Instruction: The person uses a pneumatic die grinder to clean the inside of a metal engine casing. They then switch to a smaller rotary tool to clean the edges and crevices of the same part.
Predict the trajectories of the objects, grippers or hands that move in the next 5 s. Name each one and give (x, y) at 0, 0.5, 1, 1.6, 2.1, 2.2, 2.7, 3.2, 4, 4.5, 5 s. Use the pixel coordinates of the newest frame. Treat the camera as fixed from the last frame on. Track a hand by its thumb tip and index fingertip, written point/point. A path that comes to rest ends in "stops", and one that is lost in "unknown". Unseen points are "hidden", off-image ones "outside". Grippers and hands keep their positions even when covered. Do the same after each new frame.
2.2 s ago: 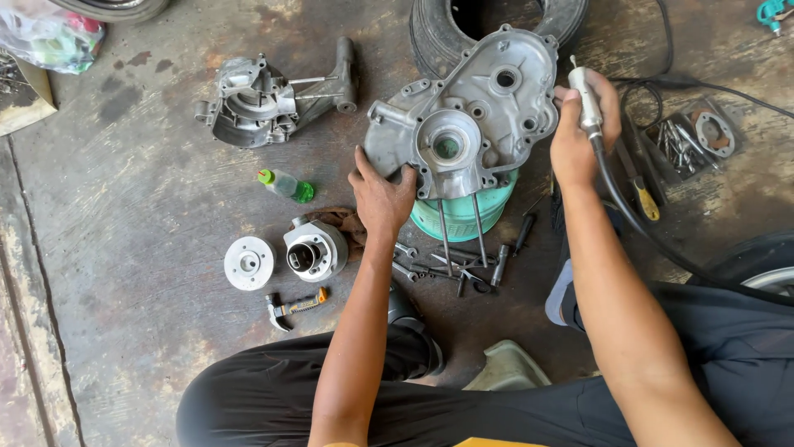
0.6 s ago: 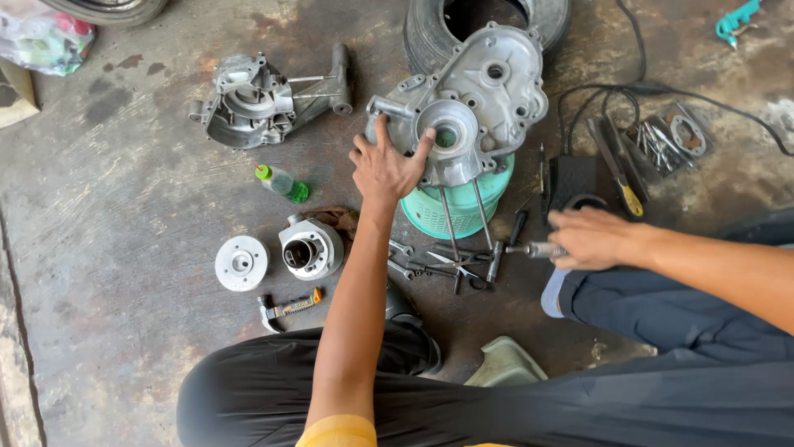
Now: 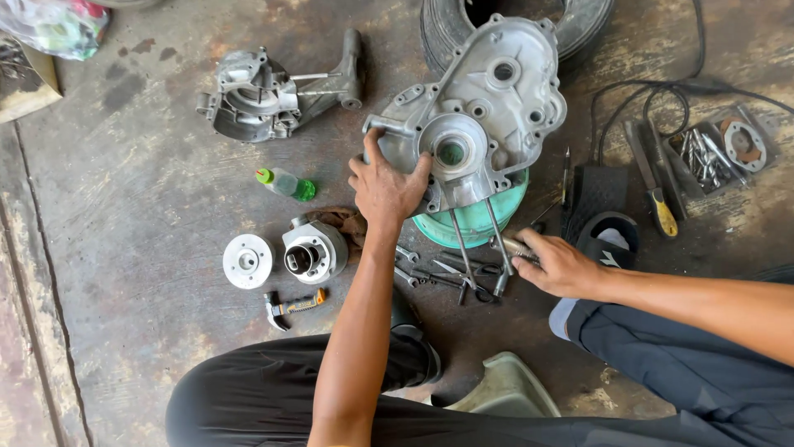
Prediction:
large silver engine casing half: (469, 118) (449, 117) (466, 117) (463, 113) (461, 112) (460, 114) stops
silver rotary grinder handpiece with black flexible shaft: (526, 251) (524, 237) (516, 219) (507, 210) (510, 205) (505, 209) (502, 211) (502, 211) (502, 213) stops
left hand: (427, 157)/(381, 134) (421, 168)/(365, 158) (438, 161)/(419, 129) (447, 176)/(418, 132) (442, 170)/(404, 122) stops
right hand: (518, 266)/(515, 247) (525, 252)/(520, 231) (514, 233)/(521, 204) (514, 219)/(509, 200) (515, 219)/(505, 194) (514, 222)/(502, 200) (511, 224)/(499, 201) (511, 225)/(496, 202) (512, 227)/(499, 201) (514, 229)/(501, 202) (510, 233)/(500, 208)

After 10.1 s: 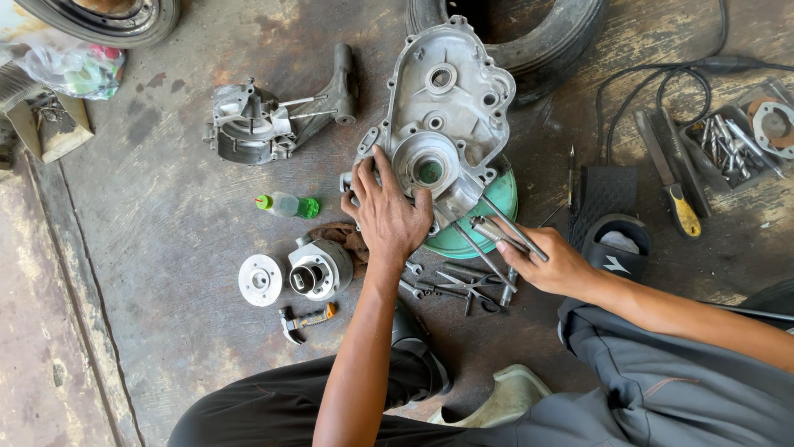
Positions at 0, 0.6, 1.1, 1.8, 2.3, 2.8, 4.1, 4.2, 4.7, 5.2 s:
silver rotary grinder handpiece with black flexible shaft: (498, 235) (498, 235) (502, 236) (497, 240) (497, 240) (496, 241) (499, 241) (498, 242) (508, 244) (512, 247)
right hand: (503, 247)/(486, 219) (502, 247)/(486, 220) (507, 248)/(492, 228) (503, 253)/(488, 227) (508, 253)/(490, 225) (508, 255)/(490, 227) (505, 252)/(487, 228) (505, 252)/(488, 230) (515, 257)/(498, 222) (522, 257)/(502, 227)

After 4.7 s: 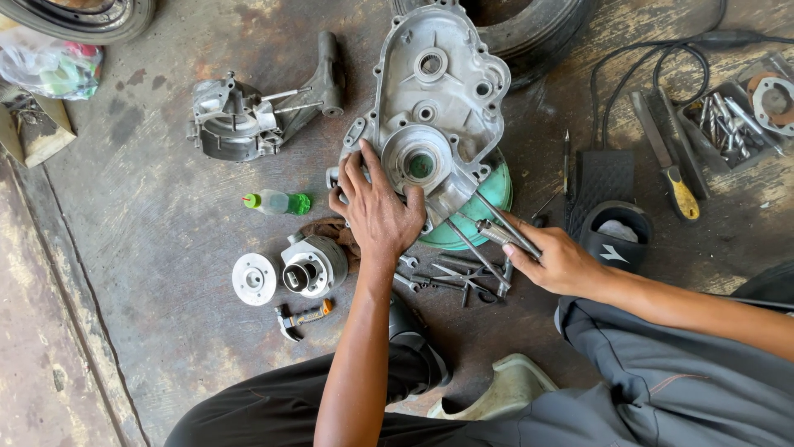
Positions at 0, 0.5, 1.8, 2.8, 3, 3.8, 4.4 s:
large silver engine casing half: (424, 124) (429, 125) (430, 122) (416, 151) (419, 153) (403, 175) (403, 175)
silver rotary grinder handpiece with black flexible shaft: (502, 237) (506, 240) (543, 240) (584, 165) (573, 173) (516, 110) (513, 103)
short grinding burr bit: hidden (467, 219) hidden (530, 145) (519, 148) (457, 77) (462, 65)
left hand: (412, 193)/(363, 142) (413, 192)/(369, 142) (410, 192)/(368, 138) (424, 181)/(363, 166) (416, 173)/(368, 172) (541, 144)/(546, 110) (540, 119)/(544, 94)
right hand: (510, 250)/(492, 214) (517, 250)/(496, 220) (538, 260)/(530, 223) (570, 183)/(601, 162) (554, 190)/(589, 174) (558, 272)/(575, 270) (522, 246)/(530, 239)

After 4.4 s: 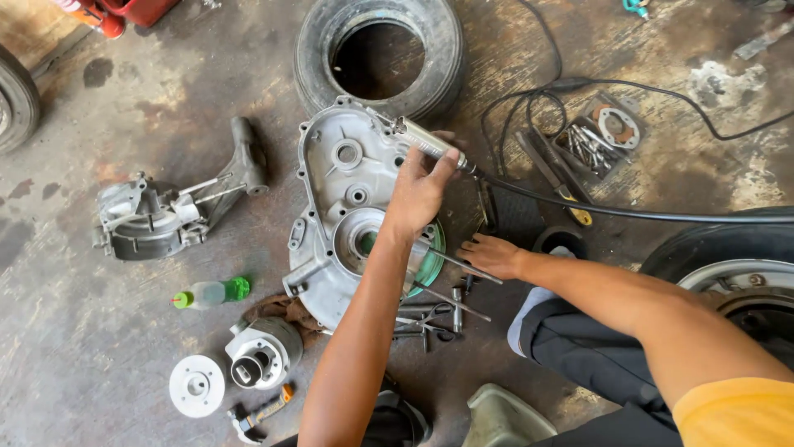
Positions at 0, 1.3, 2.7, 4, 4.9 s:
silver rotary grinder handpiece with black flexible shaft: (431, 144) (477, 200) (512, 208) (475, 214) (490, 215)
black-handled chuck key: hidden (553, 210) (558, 184) (538, 145) (519, 24)
short grinding burr bit: (382, 120) (460, 133) (524, 149) (459, 146) (493, 55)
left hand: (456, 152)/(452, 134) (453, 192)/(459, 148) (516, 200)/(507, 171) (466, 192)/(459, 168) (489, 186)/(475, 170)
right hand: (465, 268)/(469, 261) (540, 227)/(540, 179) (555, 192)/(582, 199) (553, 165)/(573, 136) (498, 18)/(502, 40)

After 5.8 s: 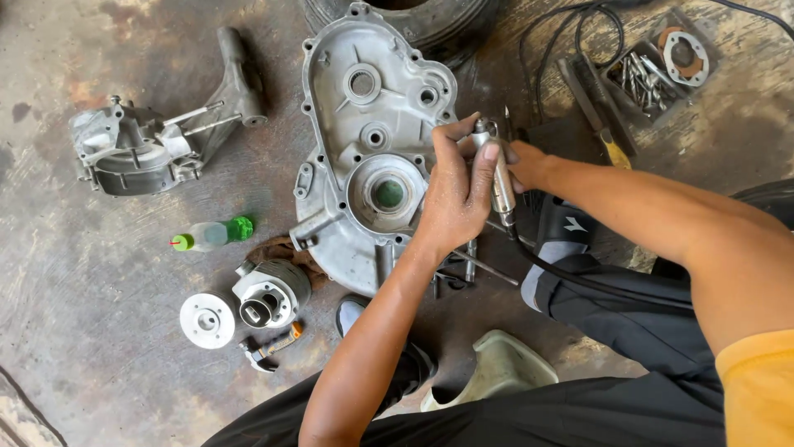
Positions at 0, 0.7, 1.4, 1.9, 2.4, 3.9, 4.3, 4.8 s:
silver rotary grinder handpiece with black flexible shaft: (496, 171) (488, 189) (510, 216) (522, 232) (505, 209) (493, 216) (511, 195) (522, 187)
black-handled chuck key: hidden hidden (635, 89) (622, 125) (589, 119) (543, 176) (539, 183) (560, 143)
long grinding burr bit: hidden hidden (527, 143) (529, 166) (467, 103) (468, 112) (490, 92) (511, 72)
left hand: (489, 149)/(479, 123) (475, 164)/(465, 138) (499, 203)/(492, 168) (518, 220)/(511, 187) (485, 190)/(482, 157) (488, 195)/(475, 163) (489, 167)/(492, 138) (518, 156)/(508, 126)
right hand: (489, 171)/(499, 162) (498, 200)/(502, 195) (548, 113)/(522, 104) (531, 146)/(524, 130) (554, 166)/(582, 74) (541, 201)/(542, 144) (540, 188)/(551, 156) (560, 150)/(578, 117)

